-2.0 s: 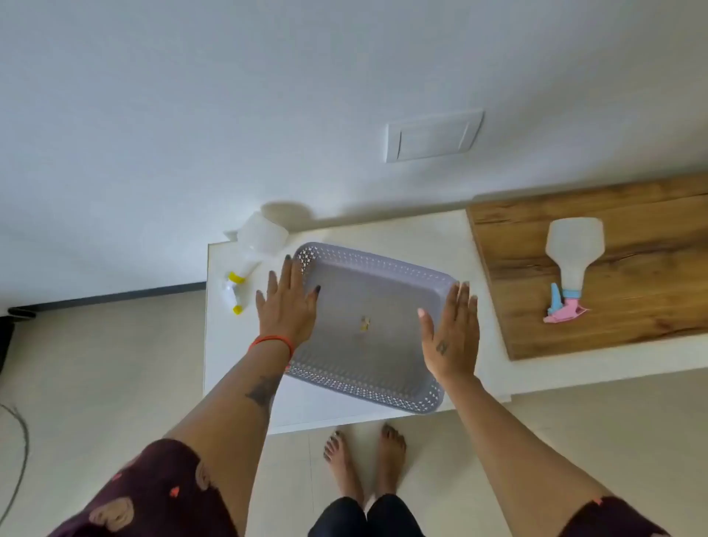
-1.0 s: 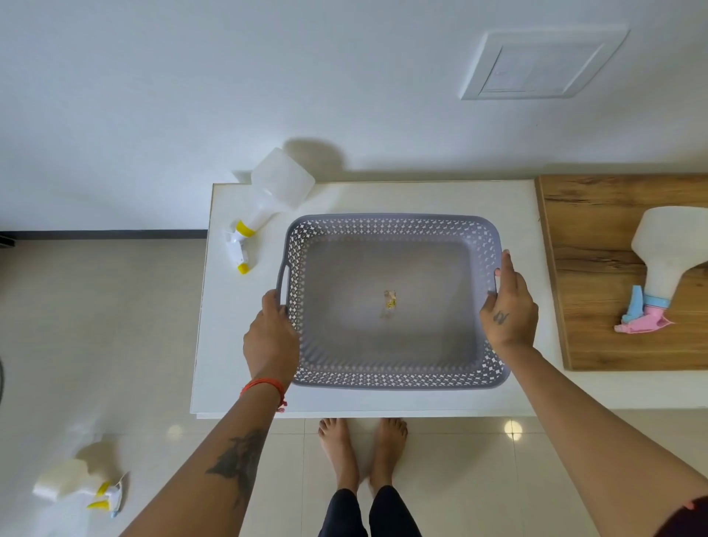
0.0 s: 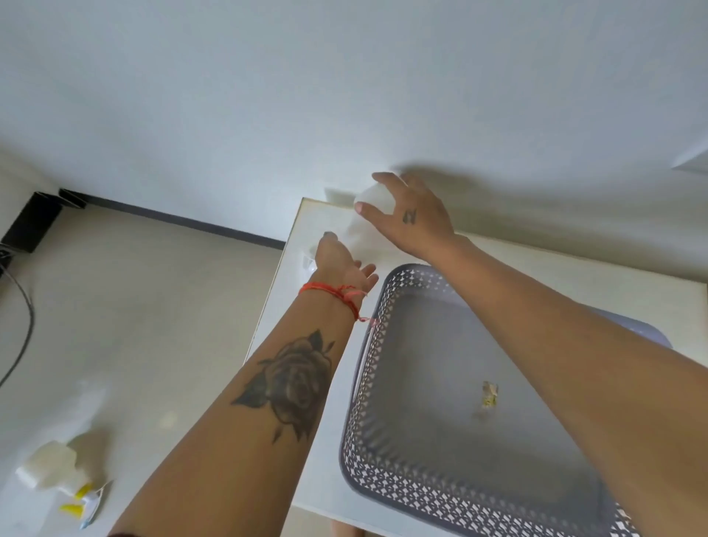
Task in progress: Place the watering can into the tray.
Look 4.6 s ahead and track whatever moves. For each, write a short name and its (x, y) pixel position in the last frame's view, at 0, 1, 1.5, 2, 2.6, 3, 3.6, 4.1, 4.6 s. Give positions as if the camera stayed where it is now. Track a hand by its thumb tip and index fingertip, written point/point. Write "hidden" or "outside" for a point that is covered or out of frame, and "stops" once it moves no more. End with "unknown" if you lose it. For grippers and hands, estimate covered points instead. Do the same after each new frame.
spray bottle with yellow nozzle and collar: (361, 227) (519, 325) (444, 308) (432, 302) (417, 305) stops
spray bottle with pink head and blue trigger: outside outside outside outside outside outside outside outside (622, 440)
left hand: (336, 233)/(346, 253) (529, 350)/(581, 301) (452, 336)/(466, 294) (445, 335)/(444, 290) outside outside outside outside (602, 398)/(575, 371)
right hand: (361, 203)/(376, 176) (522, 446)/(512, 297) (406, 353)/(467, 300) (413, 357)/(467, 294) outside outside outside outside (645, 490)/(633, 440)

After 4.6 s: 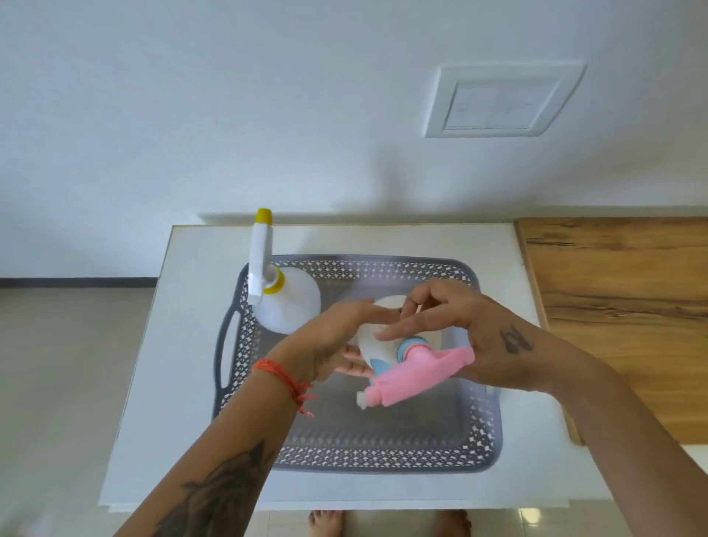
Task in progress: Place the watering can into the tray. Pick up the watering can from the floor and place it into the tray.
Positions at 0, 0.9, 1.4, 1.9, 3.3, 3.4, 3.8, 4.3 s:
spray bottle with pink head and blue trigger: (400, 341) (367, 287) (358, 290) stops
left hand: (398, 318)/(396, 308) (348, 336)/(344, 308) (343, 333)/(333, 308) (403, 367)/(406, 347) unknown
right hand: (414, 371)/(378, 331) (345, 284)/(375, 266) (336, 288)/(365, 267) (452, 348)/(481, 306) unknown

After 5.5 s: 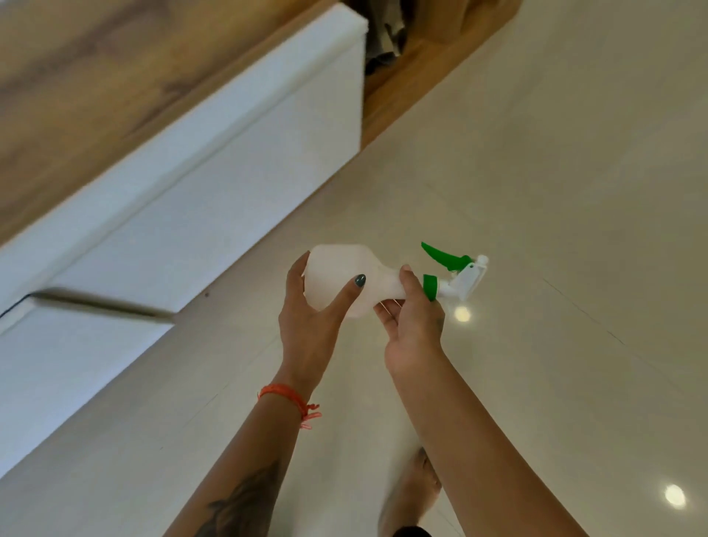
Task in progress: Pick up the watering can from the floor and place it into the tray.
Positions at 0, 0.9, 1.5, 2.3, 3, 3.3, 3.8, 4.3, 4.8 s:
spray bottle with green trigger and collar: (371, 281) outside outside outside outside stops
left hand: (350, 280)/(304, 253) outside outside outside outside (8, 391)/(84, 324) outside outside outside
right hand: (391, 270)/(399, 281) outside outside outside outside (103, 441)/(224, 356) outside outside outside

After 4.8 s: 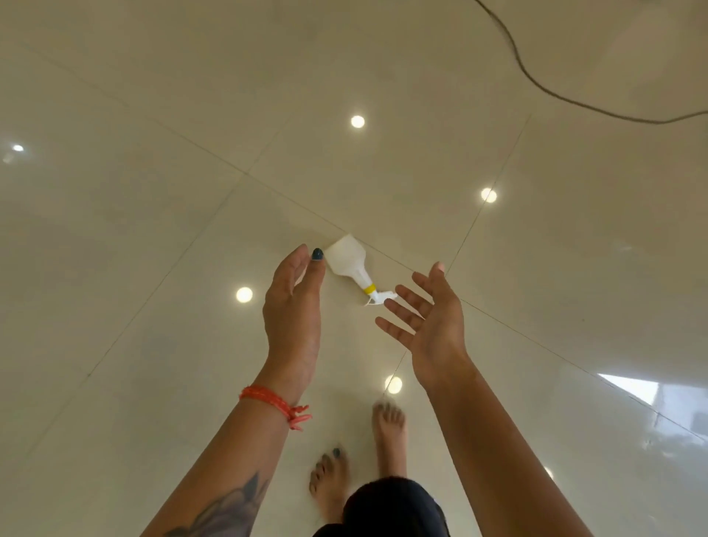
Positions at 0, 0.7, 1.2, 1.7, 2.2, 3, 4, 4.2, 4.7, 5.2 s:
spray bottle with white head and yellow collar: (354, 266) (354, 266) (349, 273) (252, 352) outside outside hidden hidden hidden hidden
left hand: (318, 253)/(308, 239) (361, 247)/(337, 228) (347, 262)/(321, 252) (218, 377)/(180, 372) outside unknown
right hand: (432, 263)/(408, 273) (368, 271)/(354, 289) (359, 273)/(357, 279) (260, 326)/(268, 322) outside unknown

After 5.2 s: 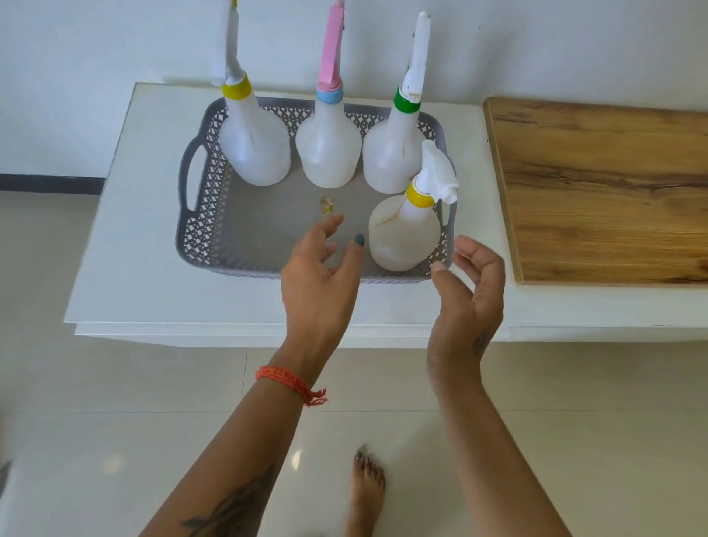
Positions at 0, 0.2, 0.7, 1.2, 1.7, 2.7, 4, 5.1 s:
spray bottle with yellow trigger and blue nozzle: hidden outside outside outside outside outside outside (331, 213)
left hand: (353, 236)/(339, 210) (305, 241)/(286, 216) outside outside outside outside outside (291, 228)/(299, 202)
right hand: (431, 271)/(448, 241) (376, 267)/(382, 243) outside outside outside outside outside (316, 219)/(329, 215)

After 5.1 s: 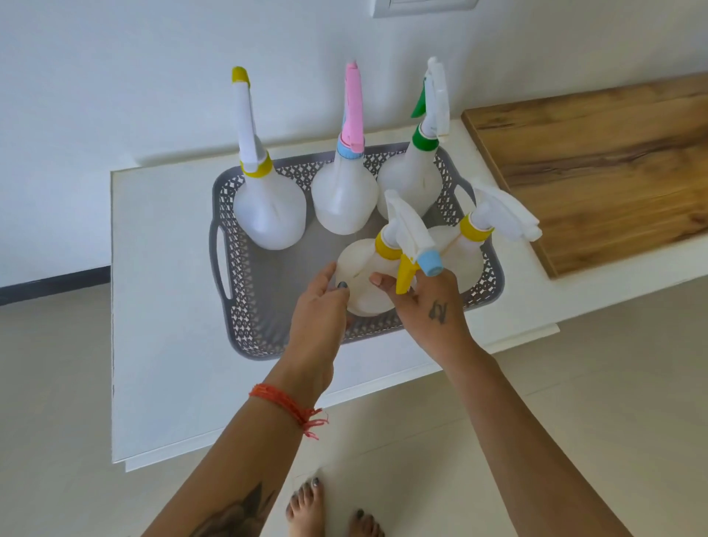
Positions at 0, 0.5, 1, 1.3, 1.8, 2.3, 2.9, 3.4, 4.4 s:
left hand: (343, 290)/(338, 260) (342, 286)/(326, 264) (200, 357)/(193, 333) outside unknown
right hand: (371, 277)/(390, 272) (364, 280)/(387, 248) (311, 375)/(325, 348) outside unknown

